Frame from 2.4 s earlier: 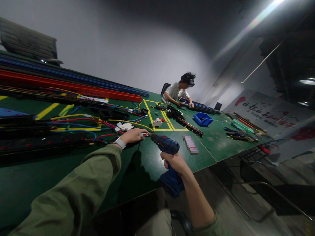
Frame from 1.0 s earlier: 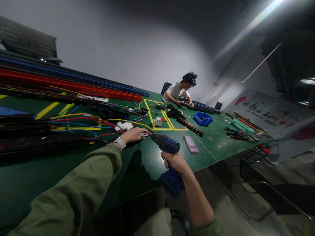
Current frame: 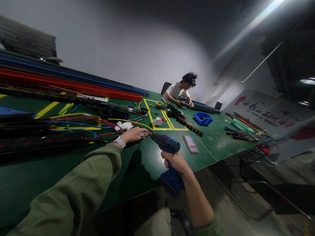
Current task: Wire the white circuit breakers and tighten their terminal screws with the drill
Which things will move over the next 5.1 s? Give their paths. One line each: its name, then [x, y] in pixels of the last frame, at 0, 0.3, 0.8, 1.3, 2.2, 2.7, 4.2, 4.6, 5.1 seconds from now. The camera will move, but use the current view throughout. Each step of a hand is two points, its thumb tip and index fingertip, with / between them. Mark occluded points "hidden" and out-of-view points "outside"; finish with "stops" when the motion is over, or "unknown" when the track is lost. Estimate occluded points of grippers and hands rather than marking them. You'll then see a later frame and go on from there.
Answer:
right hand: [163, 155]/[164, 156] [162, 154]/[164, 156] [162, 154]/[164, 155] [162, 154]/[163, 155] [163, 154]/[163, 155] [162, 154]/[163, 155] [162, 155]/[164, 156] [162, 155]/[164, 156] [168, 150]/[168, 152]

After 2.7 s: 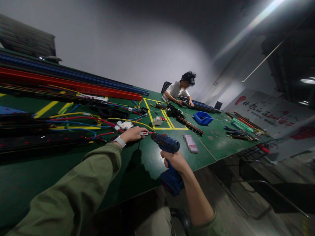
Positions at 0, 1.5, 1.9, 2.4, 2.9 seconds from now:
blue cordless drill: [171, 160] [170, 160] [170, 160] [174, 160] [180, 137]
right hand: [162, 154]/[163, 155] [162, 154]/[164, 155] [162, 154]/[163, 155] [167, 149]/[167, 152] [179, 131]/[178, 131]

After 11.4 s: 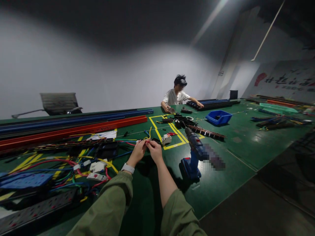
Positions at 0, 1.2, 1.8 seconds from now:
white circuit breaker: [166, 140] hidden [159, 149]
red wire: [146, 141] [149, 147] [151, 151]
left hand: [147, 144]/[150, 140] [151, 147]/[154, 145] [152, 150]/[154, 150]

